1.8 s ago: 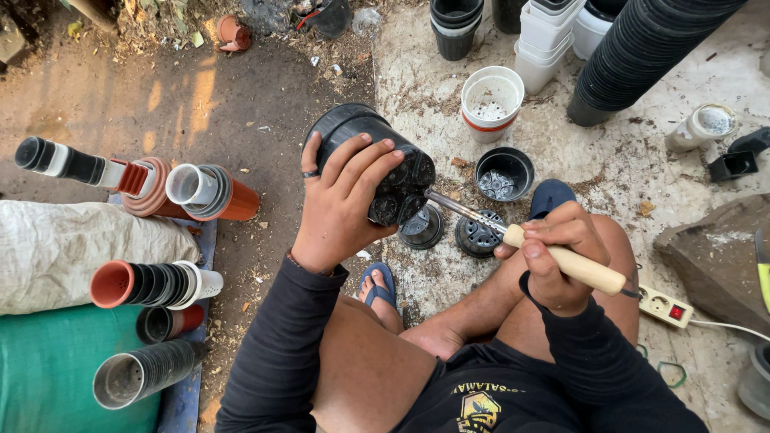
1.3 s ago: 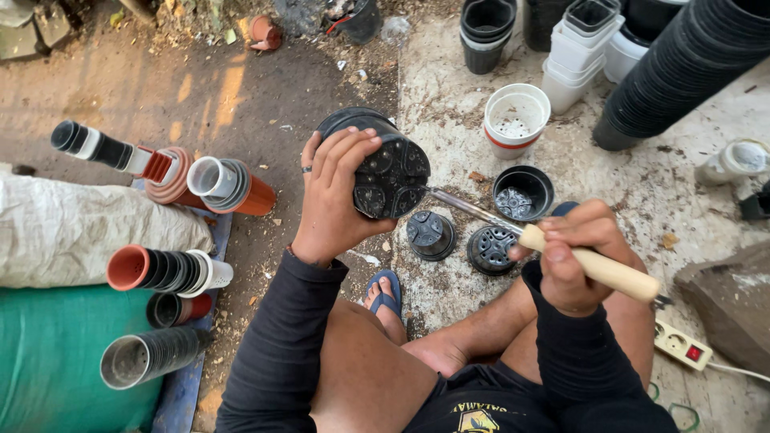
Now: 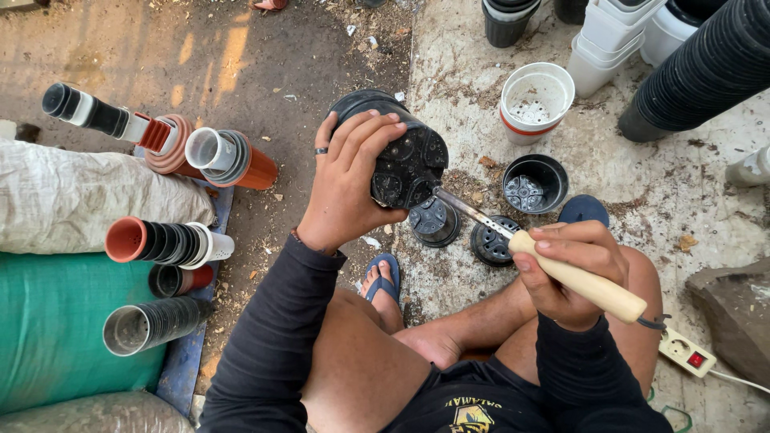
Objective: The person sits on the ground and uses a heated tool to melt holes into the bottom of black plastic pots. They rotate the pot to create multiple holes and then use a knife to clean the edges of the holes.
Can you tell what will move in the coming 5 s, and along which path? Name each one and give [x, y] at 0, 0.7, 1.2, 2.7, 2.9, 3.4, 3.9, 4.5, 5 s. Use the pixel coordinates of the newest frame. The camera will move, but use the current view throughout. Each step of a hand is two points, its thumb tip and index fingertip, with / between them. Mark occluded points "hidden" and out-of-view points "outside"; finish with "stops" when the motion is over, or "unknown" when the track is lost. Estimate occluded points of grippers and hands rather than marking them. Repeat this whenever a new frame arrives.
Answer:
soldering iron with wooden handle: [529, 248] [528, 256] [521, 255] [510, 261] [508, 262] [517, 264] [517, 259] [526, 261] [531, 259]
left hand: [404, 212]/[401, 129] [406, 214]/[405, 130] [407, 219]/[408, 133] [411, 216]/[416, 134] [411, 212]/[415, 131] [416, 214]/[425, 135] [415, 218]/[426, 139] [412, 226]/[423, 143] [414, 224]/[430, 148]
right hand: [516, 251]/[546, 244] [516, 262]/[544, 252] [506, 262]/[533, 251] [497, 271]/[524, 261] [496, 269]/[521, 262] [508, 276]/[535, 264] [507, 271]/[534, 259] [516, 271]/[541, 259] [524, 273]/[546, 261]

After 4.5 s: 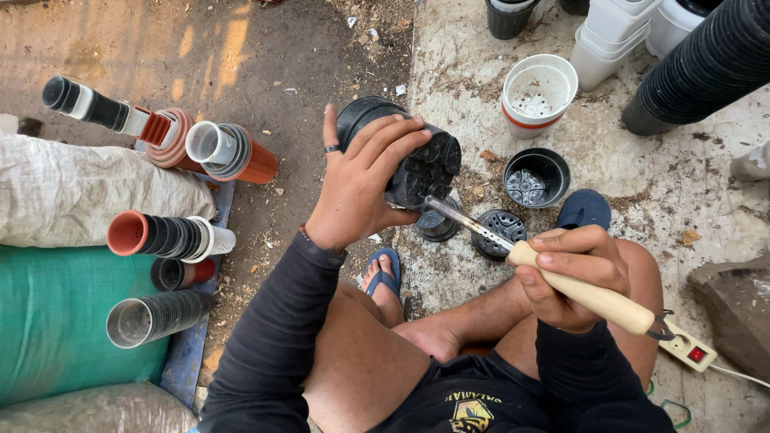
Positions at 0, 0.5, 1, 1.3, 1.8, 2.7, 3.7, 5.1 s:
black plastic pot: [399, 152] [400, 150] [402, 151] [406, 153] [408, 154] [411, 155] stops
soldering iron with wooden handle: [531, 257] [536, 256] [533, 251] [532, 254] [545, 252] [537, 253] [549, 251] [554, 244]
left hand: [414, 221]/[426, 135] [416, 219]/[434, 142] [413, 223]/[438, 146] [412, 225]/[441, 147] [417, 222]/[435, 143] [413, 227]/[438, 141] [413, 231]/[443, 146] [406, 234]/[442, 148]
right hand: [520, 268]/[546, 256] [528, 270]/[552, 258] [527, 261]/[549, 247] [520, 264]/[550, 254] [540, 261]/[576, 252] [522, 264]/[553, 254] [539, 264]/[573, 254] [546, 254]/[581, 243]

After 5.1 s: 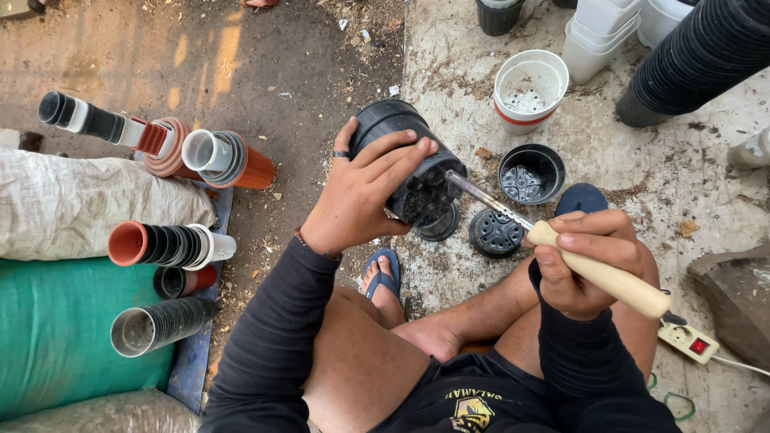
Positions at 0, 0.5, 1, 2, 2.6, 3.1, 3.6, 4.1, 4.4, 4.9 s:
black plastic pot: [407, 160] [407, 159] [402, 159] [406, 162] [400, 157] [401, 157] [400, 156] [392, 152] stops
left hand: [402, 235]/[432, 147] [403, 233]/[431, 149] [400, 233]/[421, 147] [403, 239]/[431, 152] [400, 227]/[403, 135] [401, 229]/[407, 137] [400, 230]/[409, 139] [394, 217]/[385, 123] [395, 222]/[391, 127] [396, 221]/[391, 127]
right hand: [541, 249]/[575, 236] [533, 253]/[568, 243] [554, 242]/[587, 236] [535, 243]/[572, 239] [545, 244]/[577, 236] [536, 246]/[568, 238] [538, 244]/[569, 240] [544, 255]/[576, 245] [533, 252]/[564, 244] [524, 247]/[552, 238]

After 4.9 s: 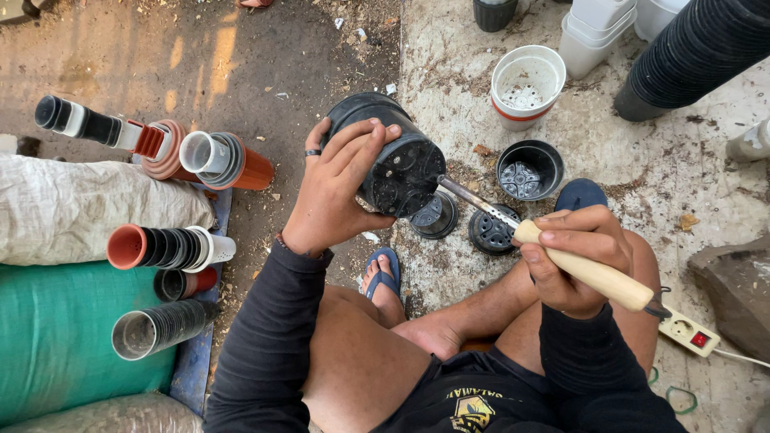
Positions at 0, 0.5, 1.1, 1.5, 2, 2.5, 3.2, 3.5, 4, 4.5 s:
left hand: [393, 220]/[385, 126] [389, 217]/[379, 120] [391, 218]/[375, 118] [386, 215]/[357, 112] [387, 214]/[360, 113] [386, 214]/[363, 113] [385, 216]/[363, 116] [386, 212]/[363, 114] [387, 212]/[370, 119] [387, 213]/[375, 121]

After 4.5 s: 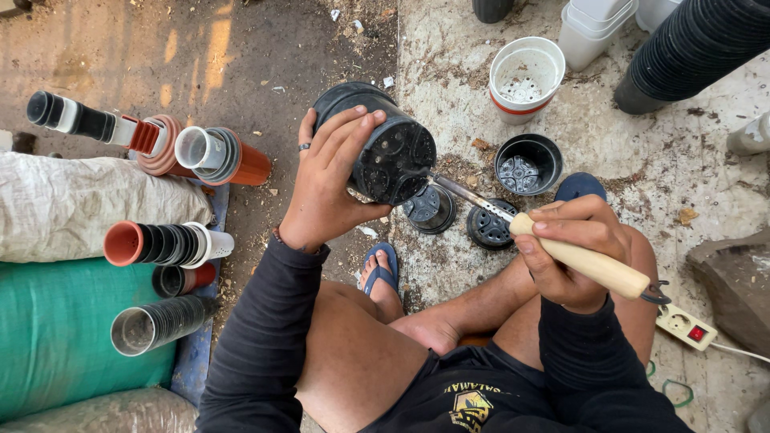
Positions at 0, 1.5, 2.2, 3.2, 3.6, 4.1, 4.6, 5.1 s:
black plastic pot: [377, 143] [382, 148] [382, 147] [386, 148] [384, 149] [381, 150] [430, 182] [493, 218]
soldering iron with wooden handle: [529, 229] [522, 226] [528, 231] [521, 228] [523, 231] [515, 227] [568, 180] [570, 167]
left hand: [387, 208]/[373, 115] [390, 211]/[376, 112] [391, 211]/[384, 121] [392, 213]/[390, 125] [392, 215]/[389, 126] [390, 215]/[386, 125] [433, 239]/[393, 127] [465, 271]/[481, 186]
right hand: [518, 233]/[542, 225] [507, 228]/[535, 223] [513, 233]/[540, 227] [508, 232]/[533, 224] [507, 236]/[539, 227] [503, 234]/[526, 228] [583, 190]/[600, 182] [594, 172]/[597, 163]

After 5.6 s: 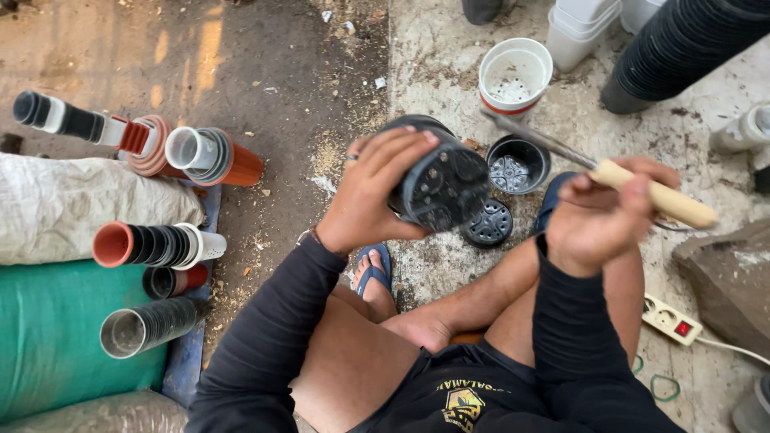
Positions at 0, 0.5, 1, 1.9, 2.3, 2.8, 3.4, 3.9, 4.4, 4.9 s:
black plastic pot: [433, 174] [393, 153] [391, 154] [385, 153] [383, 156] [384, 157] [384, 158] stops
soldering iron with wooden handle: [604, 172] [535, 240] [537, 239] [535, 235] [531, 233] [527, 234] [525, 235] [520, 233] [523, 236] [516, 234]
left hand: [427, 232]/[432, 142] [405, 217]/[397, 125] [409, 215]/[404, 127] [406, 213]/[414, 133] [404, 215]/[414, 133] [405, 218]/[414, 135] stops
right hand: [642, 179]/[643, 169] [555, 255]/[572, 234] [559, 253]/[573, 235] [552, 251]/[566, 230] [546, 247]/[562, 229] [541, 248]/[556, 231] [537, 245]/[552, 230] [527, 243]/[545, 228] stops

